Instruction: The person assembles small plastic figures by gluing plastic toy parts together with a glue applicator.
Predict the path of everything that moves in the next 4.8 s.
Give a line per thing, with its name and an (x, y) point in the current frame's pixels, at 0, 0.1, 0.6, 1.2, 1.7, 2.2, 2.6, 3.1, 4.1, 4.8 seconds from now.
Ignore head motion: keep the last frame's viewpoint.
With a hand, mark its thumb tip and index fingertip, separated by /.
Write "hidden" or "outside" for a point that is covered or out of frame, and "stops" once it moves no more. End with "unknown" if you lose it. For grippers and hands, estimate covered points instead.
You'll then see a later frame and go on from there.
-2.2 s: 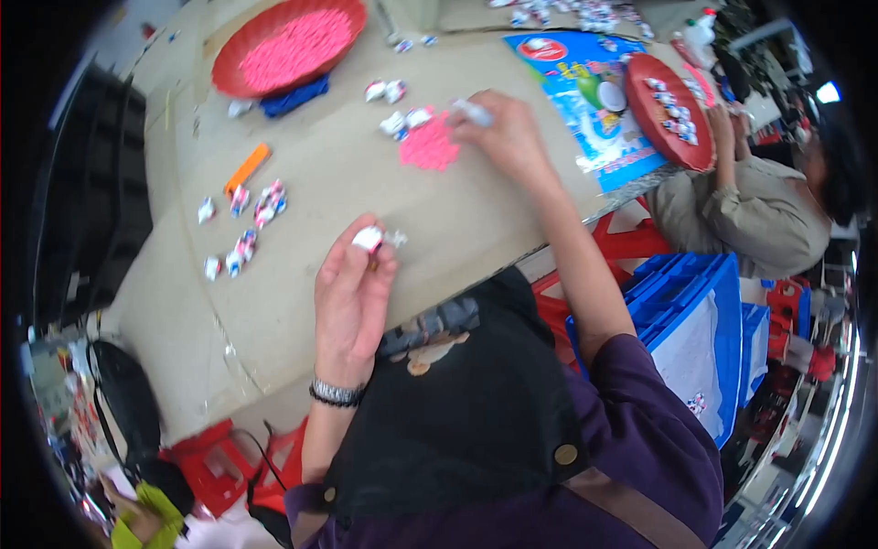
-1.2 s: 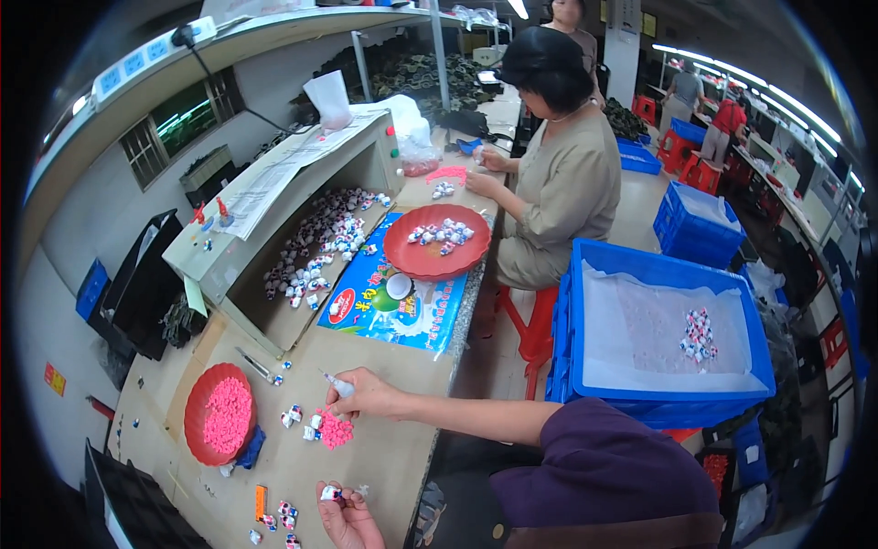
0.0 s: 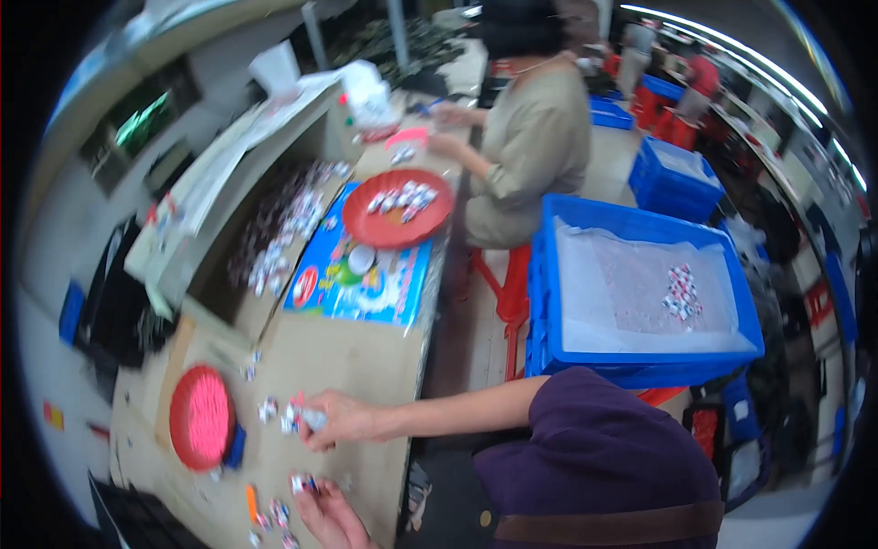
glue applicator bottle: (313, 419) (322, 412) (336, 429) (339, 432) (336, 435) (342, 439) (343, 441) (337, 421) (321, 443) (325, 461)
white cat figure: (303, 483) (303, 471) (317, 465) (321, 467) (320, 469) (324, 469) (326, 467) (319, 466) (307, 504) (319, 490)
small pink plastic bow: hidden hidden (326, 455) (331, 460) (329, 463) (329, 463) (335, 465) hidden hidden (324, 487)
left hand: (300, 492)/(295, 473) (303, 477)/(298, 459) (318, 468)/(310, 452) (326, 469)/(313, 456) (327, 471)/(309, 459) (323, 473)/(321, 458) (322, 470)/(327, 456) (318, 469)/(315, 457) (306, 509)/(301, 499) (322, 492)/(311, 483)
right hand: (311, 447)/(308, 437) (316, 438)/(313, 429) (327, 456)/(322, 448) (335, 466)/(330, 450) (334, 469)/(328, 454) (333, 458)/(316, 457) (335, 459)/(322, 458) (329, 441)/(326, 437) (323, 450)/(319, 444) (324, 486)/(315, 465)

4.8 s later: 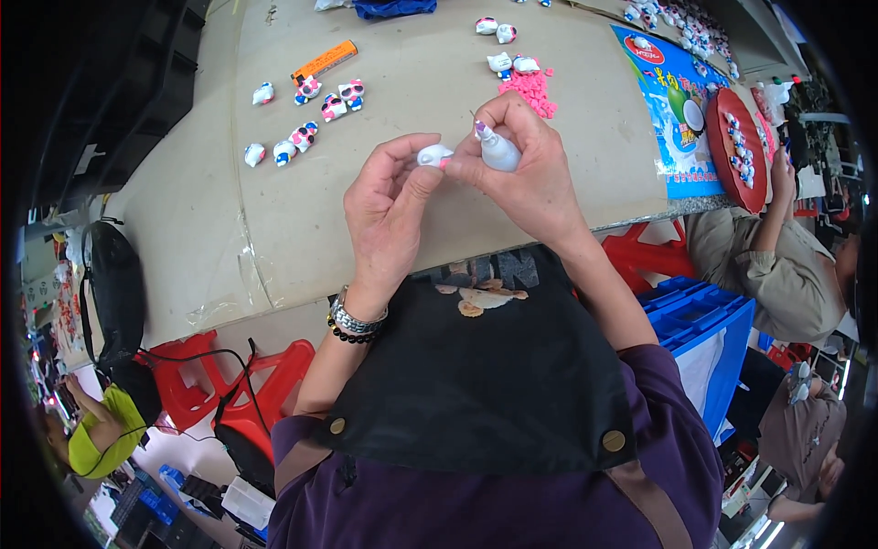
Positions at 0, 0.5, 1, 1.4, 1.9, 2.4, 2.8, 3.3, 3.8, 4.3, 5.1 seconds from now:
glue applicator bottle: (497, 148) (507, 158) (511, 148) (605, 103) (552, 52) (528, 111) (484, 120) (478, 159) (488, 166) (492, 158) (523, 141)
white cat figure: (435, 156) (441, 164) (438, 161) (385, 144) (377, 136) (374, 140) stops
white cat figure: (525, 65) (525, 65) (525, 65) (525, 65) (529, 56) (477, 122) (465, 123) (445, 116) stops
small pink plastic bow: (444, 162) (450, 170) (444, 167) (420, 153) (396, 139) (419, 112) (353, 143) (409, 151) (429, 145) (443, 143) (484, 134)
left hand: (435, 164)/(431, 138) (443, 172)/(440, 147) (429, 161)/(443, 141) (393, 146)/(394, 136) (379, 138)/(364, 107) (425, 119)/(435, 119) (363, 147)/(366, 127) (412, 187)/(414, 147) (417, 187)/(433, 128) (414, 195)/(440, 126) (376, 156)/(362, 133)
right hand: (447, 162)/(478, 135) (450, 167)/(494, 142) (463, 154)/(497, 141) (568, 98)/(579, 92) (531, 59)/(530, 47) (481, 117)/(483, 110) (468, 130)/(473, 112) (431, 153)/(427, 134) (441, 156)/(453, 134) (455, 150)/(461, 132) (494, 137)/(494, 130)

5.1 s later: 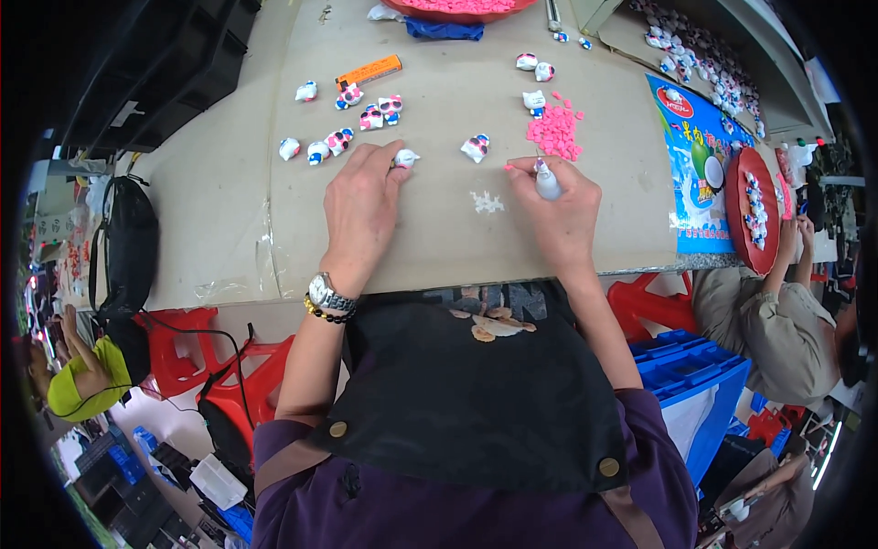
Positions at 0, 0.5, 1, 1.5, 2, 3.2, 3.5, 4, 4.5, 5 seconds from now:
glue applicator bottle: (546, 180) (524, 204) (534, 212) (539, 178) (486, 152) (515, 149) (523, 173) (541, 182) (528, 197) (526, 197)
white cat figure: (405, 159) (464, 175) (469, 186) (469, 196) (374, 169) (356, 169) stops
white cat figure: (476, 147) (476, 147) (476, 147) (476, 147) (470, 145) (478, 151) (481, 175) (448, 182) stops
small pink plastic bow: (510, 167) (485, 167) (485, 183) (480, 197) hidden hidden hidden hidden hidden hidden
left hand: (406, 171)/(396, 147) (470, 190)/(462, 170) (472, 199)/(463, 182) (473, 211)/(468, 192) (377, 178)/(361, 163) (401, 171)/(413, 175) (463, 182)/(471, 156) (441, 182)/(451, 152) (440, 184)/(438, 153) (440, 187)/(444, 158)
right hand: (519, 172)/(520, 165) (490, 186)/(499, 165) (490, 195)/(502, 178) (481, 196)/(512, 178) (476, 170)/(472, 125) (479, 170)/(481, 137) (464, 196)/(490, 161) (530, 199)/(535, 163) (535, 210)/(546, 184) (532, 212)/(539, 185)

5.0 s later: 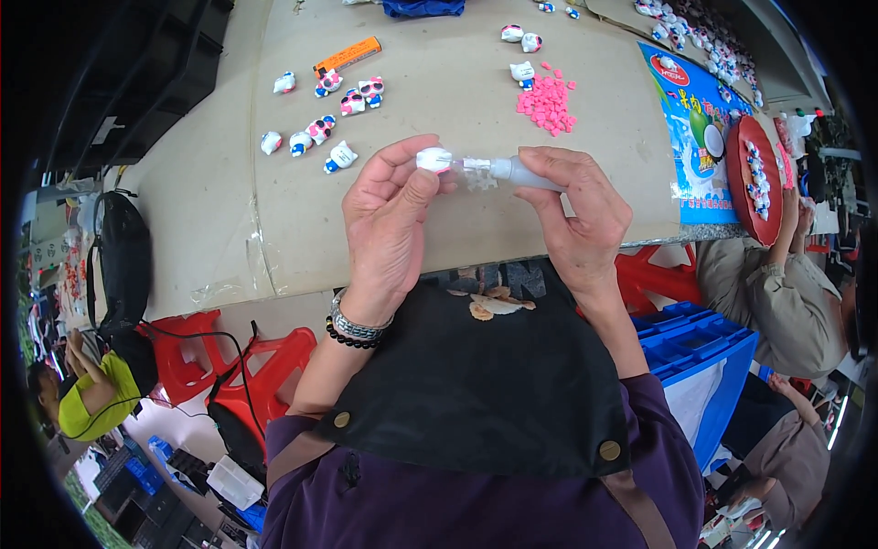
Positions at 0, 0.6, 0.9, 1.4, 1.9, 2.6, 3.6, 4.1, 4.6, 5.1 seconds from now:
glue applicator bottle: (519, 172) (522, 171) (523, 171) (540, 161) (604, 86) (595, 141) (538, 179) (609, 115) (621, 96) (537, 38)
white cat figure: (435, 161) (431, 160) (429, 160) (431, 156) (451, 173) (456, 150) (472, 165) (430, 155) hidden hidden
small pink plastic bow: hidden hidden hidden hidden (570, 84) (541, 130) (483, 172) hidden hidden hidden

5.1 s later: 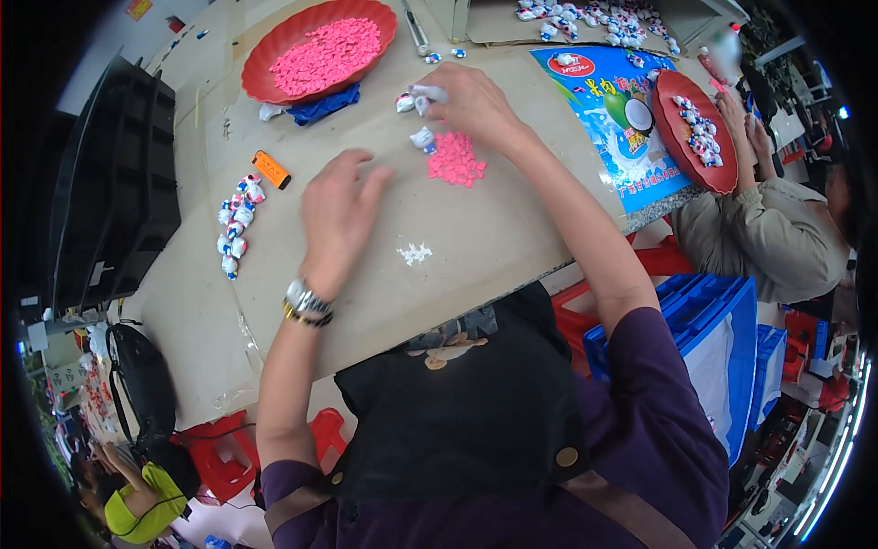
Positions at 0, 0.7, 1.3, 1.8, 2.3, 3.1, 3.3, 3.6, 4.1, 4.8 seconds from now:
glue applicator bottle: (431, 93) (492, 168) (463, 225) (458, 228) (461, 224) (491, 102) (470, 113) (486, 121) (484, 194) (467, 225)
white cat figure: (424, 140) (382, 201) (377, 237) (381, 238) (376, 239) (401, 250) (399, 252) (394, 246) (390, 239) (394, 246)
left hand: (386, 171)/(365, 156) (374, 203)/(389, 172) (370, 243)/(382, 210) (374, 242)/(387, 211) (369, 245)/(382, 214) (393, 254)/(406, 226) (390, 256)/(403, 228) (386, 245)/(401, 219) (393, 242)/(392, 213) (405, 250)/(396, 217)
right hand: (437, 112)/(421, 88) (490, 180)/(486, 151) (472, 236)/(470, 213) (469, 239)/(467, 216) (476, 234)/(472, 213) (481, 115)/(470, 99) (467, 124)/(454, 115) (484, 126)/(489, 115) (438, 216)/(443, 207) (416, 244)/(422, 231)

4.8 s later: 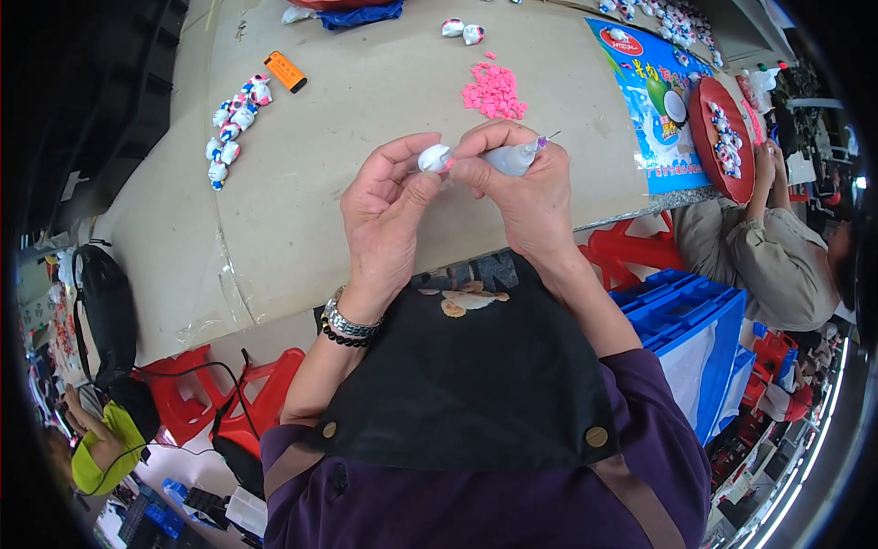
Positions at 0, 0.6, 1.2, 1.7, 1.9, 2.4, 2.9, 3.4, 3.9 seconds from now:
glue applicator bottle: (513, 158) (508, 157) (515, 42) (469, 35) (475, 105) (445, 119) (495, 153) (478, 155) hidden
white cat figure: (435, 159) (437, 167) (349, 145) (255, 126) stops
white cat figure: (453, 29) (453, 29) (453, 29) (453, 37) (429, 127) (380, 156) (383, 153) stops
white cat figure: (473, 34) (473, 34) (473, 34) (458, 66) (450, 82) (432, 121) stops
left hand: (436, 172)/(431, 135) (435, 176)/(436, 146) (358, 150)/(362, 140) (323, 133)/(310, 108) (399, 116)/(413, 116) (360, 157)/(375, 138) (367, 156)/(382, 128) unknown
right hand: (452, 166)/(461, 154) (449, 169)/(473, 154) (488, 53)/(491, 32) (465, 51)/(454, 29) (443, 141)/(412, 106) (443, 142)/(439, 106) (502, 164)/(505, 134) (496, 172)/(494, 140) unknown

